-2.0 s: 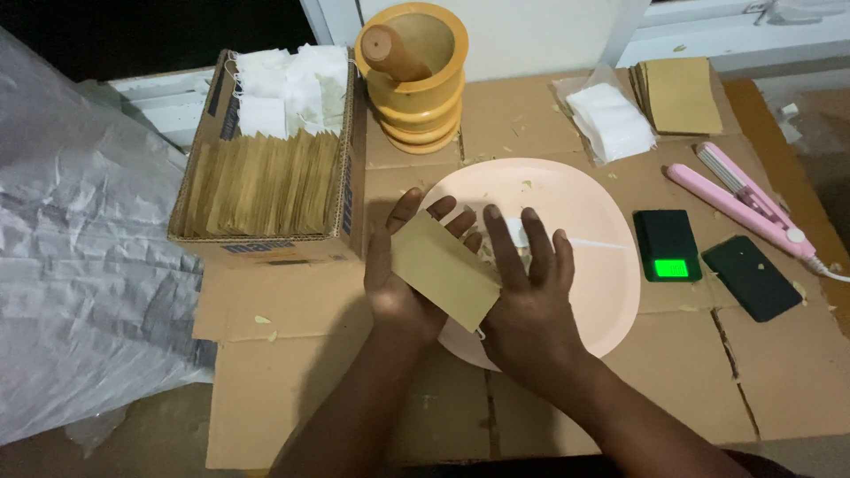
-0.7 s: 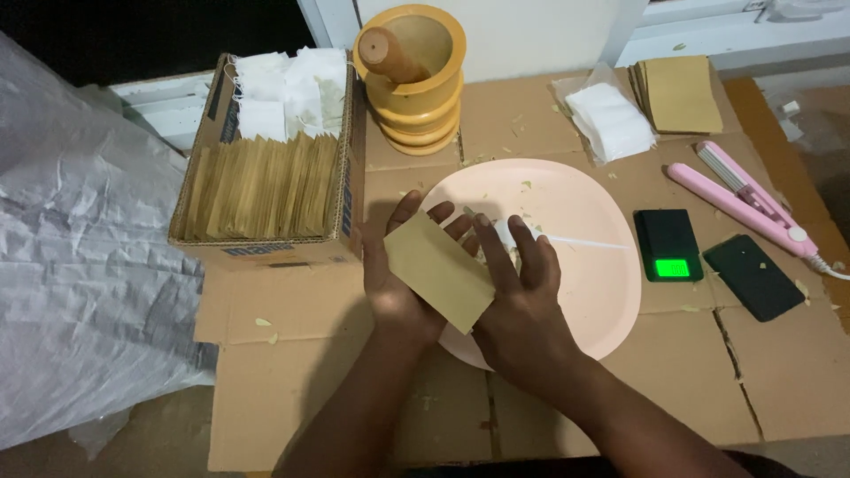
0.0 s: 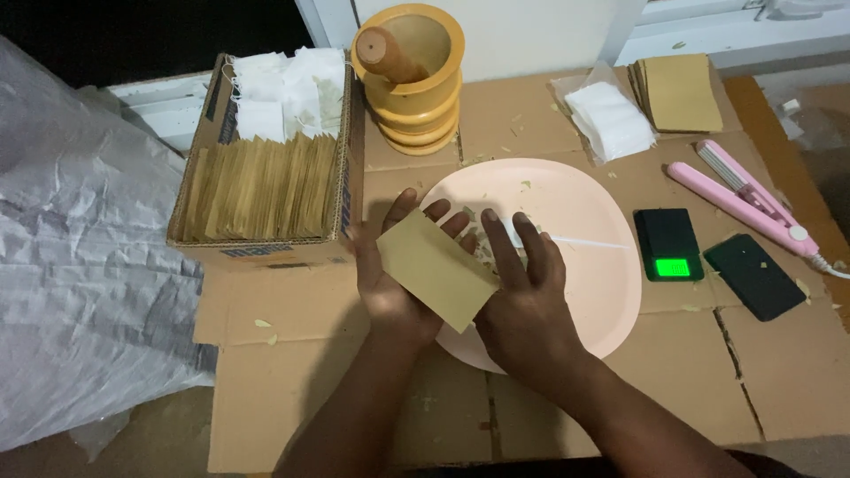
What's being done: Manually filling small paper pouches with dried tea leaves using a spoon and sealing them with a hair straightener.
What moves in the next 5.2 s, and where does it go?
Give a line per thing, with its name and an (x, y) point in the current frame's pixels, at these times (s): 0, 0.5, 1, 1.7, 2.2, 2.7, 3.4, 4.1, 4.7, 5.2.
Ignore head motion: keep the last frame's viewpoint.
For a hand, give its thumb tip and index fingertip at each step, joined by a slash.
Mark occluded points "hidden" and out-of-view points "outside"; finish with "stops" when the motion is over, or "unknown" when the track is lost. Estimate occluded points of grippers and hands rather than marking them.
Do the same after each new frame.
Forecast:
brown paper pouch: (437, 270) (433, 266) (424, 260) (423, 261) (429, 263) (459, 278) (433, 265) stops
left hand: (352, 227)/(412, 196) (345, 228)/(406, 192) (337, 230)/(396, 191) (336, 233)/(393, 195) (338, 232)/(396, 194) (376, 236)/(433, 204) (348, 227)/(404, 195) stops
right hand: (465, 298)/(465, 262) (463, 299)/(459, 269) (470, 303)/(467, 298) (469, 298)/(470, 301) (480, 286)/(484, 290) (479, 275)/(504, 265) (486, 306)/(482, 300) (493, 295)/(483, 293) (493, 293)/(480, 285) (476, 292)/(477, 294)

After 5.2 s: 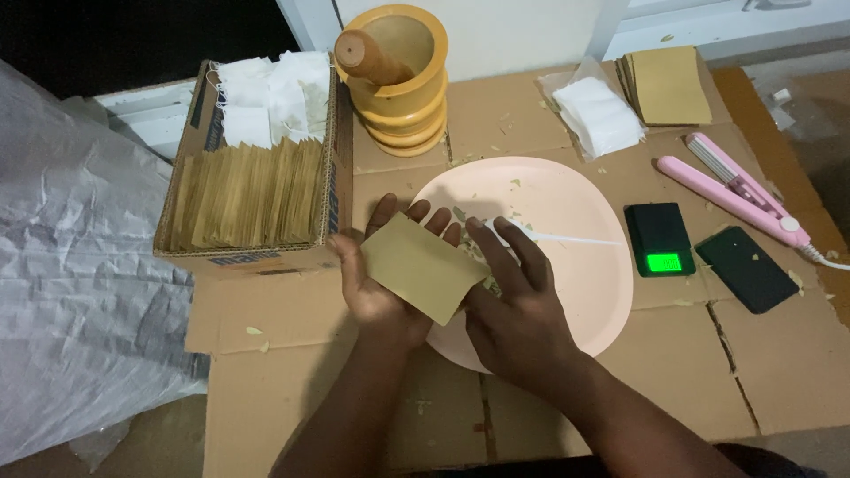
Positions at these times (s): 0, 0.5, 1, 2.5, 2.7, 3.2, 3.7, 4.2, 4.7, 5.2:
brown paper pouch: (421, 267) (420, 266) (437, 264) (490, 270) (488, 269) (483, 269) (483, 270) (481, 267) (479, 264) (489, 268)
pink hair straightener: (737, 194) (737, 194) (737, 194) (737, 194) (737, 194) (737, 194) (748, 196) (758, 181) (569, 239) (538, 247)
left hand: (334, 238)/(390, 203) (331, 238)/(386, 201) (351, 235)/(391, 198) (474, 251)/(480, 247) (472, 250)/(476, 249) (464, 253)/(466, 253) (474, 257)/(474, 240) (470, 252)/(470, 245) (466, 253)/(468, 245) (473, 254)/(478, 246)
right hand: (467, 294)/(467, 296) (480, 297)/(467, 299) (501, 284)/(500, 234) (522, 246)/(533, 204) (520, 251)/(533, 204) (595, 215)/(593, 195) (735, 201)/(756, 212) (746, 206)/(762, 185) (577, 264)/(564, 212) (540, 269)/(532, 222)

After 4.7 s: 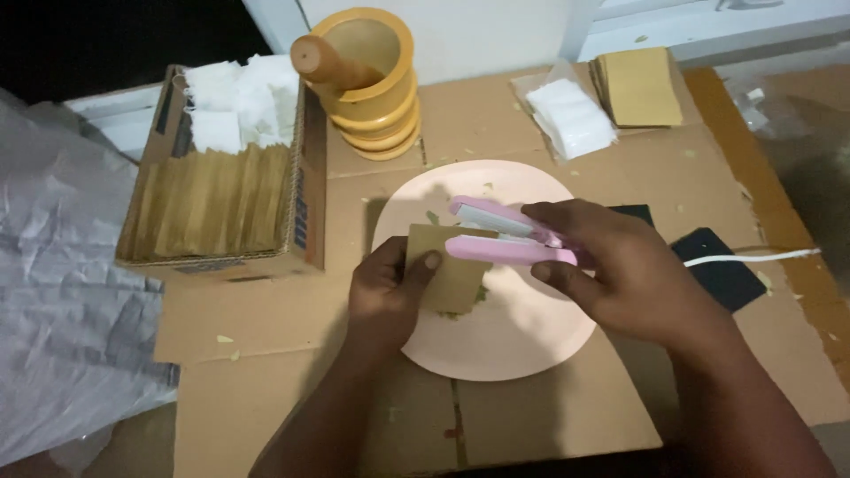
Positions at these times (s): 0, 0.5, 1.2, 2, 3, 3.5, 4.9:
brown paper pouch: (446, 267) (456, 271) (457, 270) (457, 270) (460, 272) stops
pink hair straightener: (531, 242) (501, 249) (502, 249) (503, 250) (505, 250) (505, 250) (515, 252)
left hand: (432, 256)/(436, 248) (438, 257)/(445, 249) (439, 261)/(447, 236) (442, 261)/(445, 236) (443, 262)/(445, 235) stops
right hand: (539, 267)/(526, 214) (505, 272)/(498, 224) (510, 274)/(501, 228) (510, 275)/(500, 229) (513, 275)/(501, 228) (514, 274)/(501, 230) (516, 260)/(510, 231)

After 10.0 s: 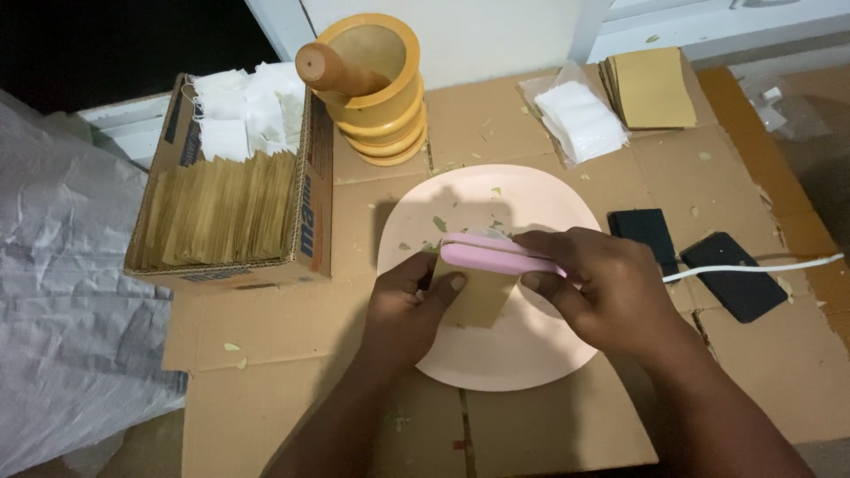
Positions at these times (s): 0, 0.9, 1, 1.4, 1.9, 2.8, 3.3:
pink hair straightener: (529, 259) (528, 259) (529, 259) (529, 259) (529, 259) (678, 169) (707, 193)
right hand: (530, 268)/(521, 237) (528, 268)/(522, 239) (529, 268)/(523, 239) (528, 268)/(523, 238) (530, 270)/(523, 238) (681, 201)/(683, 178) (689, 203)/(711, 206)

